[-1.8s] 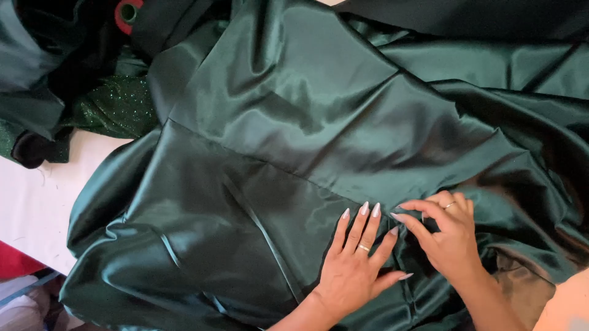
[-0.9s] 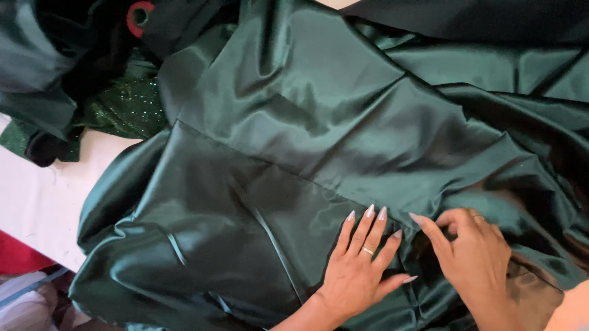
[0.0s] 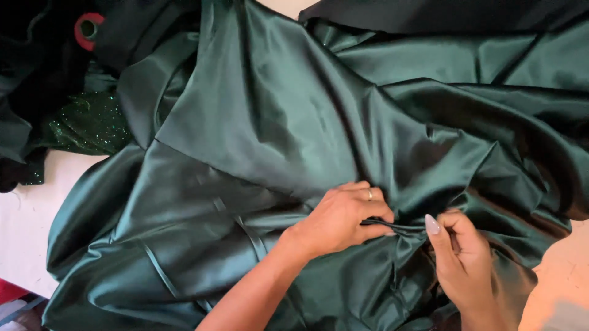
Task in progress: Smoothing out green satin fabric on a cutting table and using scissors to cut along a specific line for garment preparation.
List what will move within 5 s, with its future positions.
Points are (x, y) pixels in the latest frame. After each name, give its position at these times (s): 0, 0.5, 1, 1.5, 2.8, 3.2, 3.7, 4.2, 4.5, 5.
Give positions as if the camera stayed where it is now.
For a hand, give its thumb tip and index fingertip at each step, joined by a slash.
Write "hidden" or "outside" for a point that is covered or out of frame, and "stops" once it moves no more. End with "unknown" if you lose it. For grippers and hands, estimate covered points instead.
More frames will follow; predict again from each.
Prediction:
left hand: (393, 233)/(388, 222) (383, 227)/(388, 219) (384, 225)/(387, 219) (382, 226)/(384, 206) (386, 225)/(382, 212) (389, 226)/(381, 215) (389, 226)/(380, 217) (389, 225)/(378, 214) stops
right hand: (432, 223)/(436, 239) (402, 228)/(403, 212) (397, 228)/(395, 216) (401, 224)/(406, 209) (397, 207)/(396, 211) (429, 201)/(421, 204) (410, 213)/(404, 196) (394, 211)/(392, 209) (429, 196)/(422, 185) (403, 224)/(402, 188)

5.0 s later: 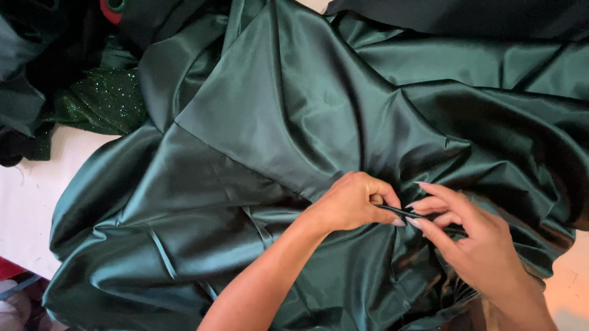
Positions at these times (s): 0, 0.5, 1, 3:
dark green satin garment: (335, 169) (335, 169) (334, 168) (333, 153)
left hand: (401, 223)/(395, 216) (396, 220)/(386, 208) (397, 221)/(387, 207) (351, 36)/(337, 43)
right hand: (420, 224)/(421, 188) (413, 227)/(413, 195) (418, 223)/(404, 208) (504, 158)/(547, 137)

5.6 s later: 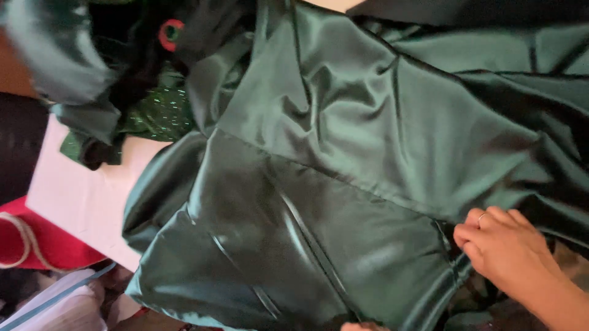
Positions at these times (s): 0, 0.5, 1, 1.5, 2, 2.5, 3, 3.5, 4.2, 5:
dark green satin garment: (359, 170) (382, 185) (375, 182) stops
left hand: outside outside (407, 265)/(393, 213) (413, 270)/(393, 211) (414, 269)/(393, 211) (415, 269)/(393, 211) (414, 269)/(393, 212) (414, 269)/(392, 212) (414, 269)/(392, 211) outside/(426, 268)
right hand: (468, 246)/(472, 251) (494, 251)/(486, 226) (538, 233)/(570, 214) (431, 229)/(468, 210) (442, 221)/(456, 218) (444, 218)/(455, 218) (453, 220)/(461, 217) (446, 226)/(450, 215) (440, 232)/(451, 213) (427, 224)/(444, 209)

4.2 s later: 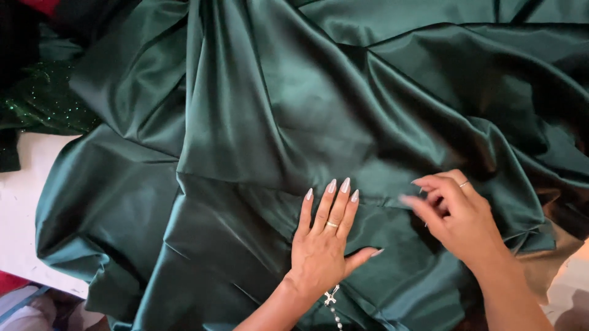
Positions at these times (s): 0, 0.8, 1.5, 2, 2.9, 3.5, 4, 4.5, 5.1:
dark green satin garment: (337, 163) (339, 163) (340, 166) (338, 165) (329, 165) (333, 165) (351, 160) (336, 168) (345, 179)
left hand: (383, 249)/(357, 192) (391, 310)/(395, 246) (390, 316)/(397, 258) (389, 317)/(396, 258) (374, 282)/(393, 265) (326, 303)/(330, 296) unknown
right hand: (407, 207)/(418, 186) (394, 200)/(411, 183) (390, 210)/(406, 190) (398, 199)/(415, 179) (428, 137)/(431, 98) (456, 132)/(476, 126) (507, 145)/(490, 140) (450, 199)/(470, 177) (431, 271)/(426, 253)

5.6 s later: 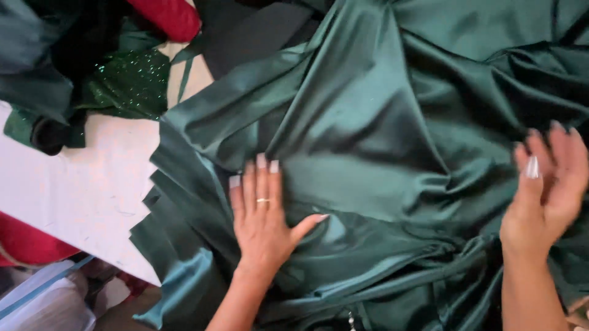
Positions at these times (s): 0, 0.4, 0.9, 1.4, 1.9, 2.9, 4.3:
dark green satin garment: (382, 179) (376, 176) (373, 176) stops
left hand: (328, 216)/(273, 165) (417, 311)/(413, 248) (414, 307)/(413, 248) (413, 311)/(411, 249) (410, 310)/(410, 251) stops
right hand: (538, 167)/(575, 138) (408, 216)/(421, 207) (404, 222)/(421, 211) (418, 215)/(420, 196) (404, 218)/(405, 217) (407, 207)/(412, 207) (470, 171)/(513, 136)

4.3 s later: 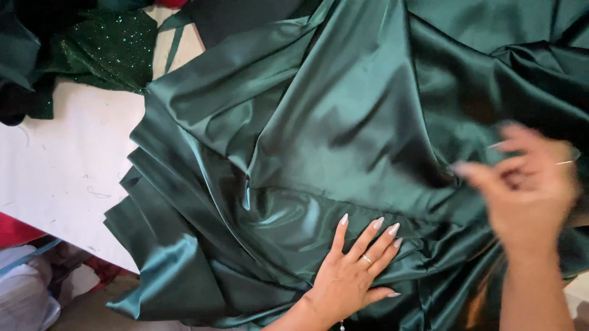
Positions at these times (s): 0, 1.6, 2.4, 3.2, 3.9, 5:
dark green satin garment: (364, 167) (367, 170) (363, 165) (337, 168) stops
left hand: (396, 295)/(402, 240) (409, 245)/(406, 182) (390, 310)/(407, 298) (337, 240)/(309, 196) (336, 242)/(308, 197) (334, 245)/(317, 204)
right hand: (463, 164)/(507, 132) (412, 289)/(416, 290) (408, 330)/(385, 303) (329, 191)/(339, 180) (330, 186)/(337, 177) (333, 189)/(334, 178)

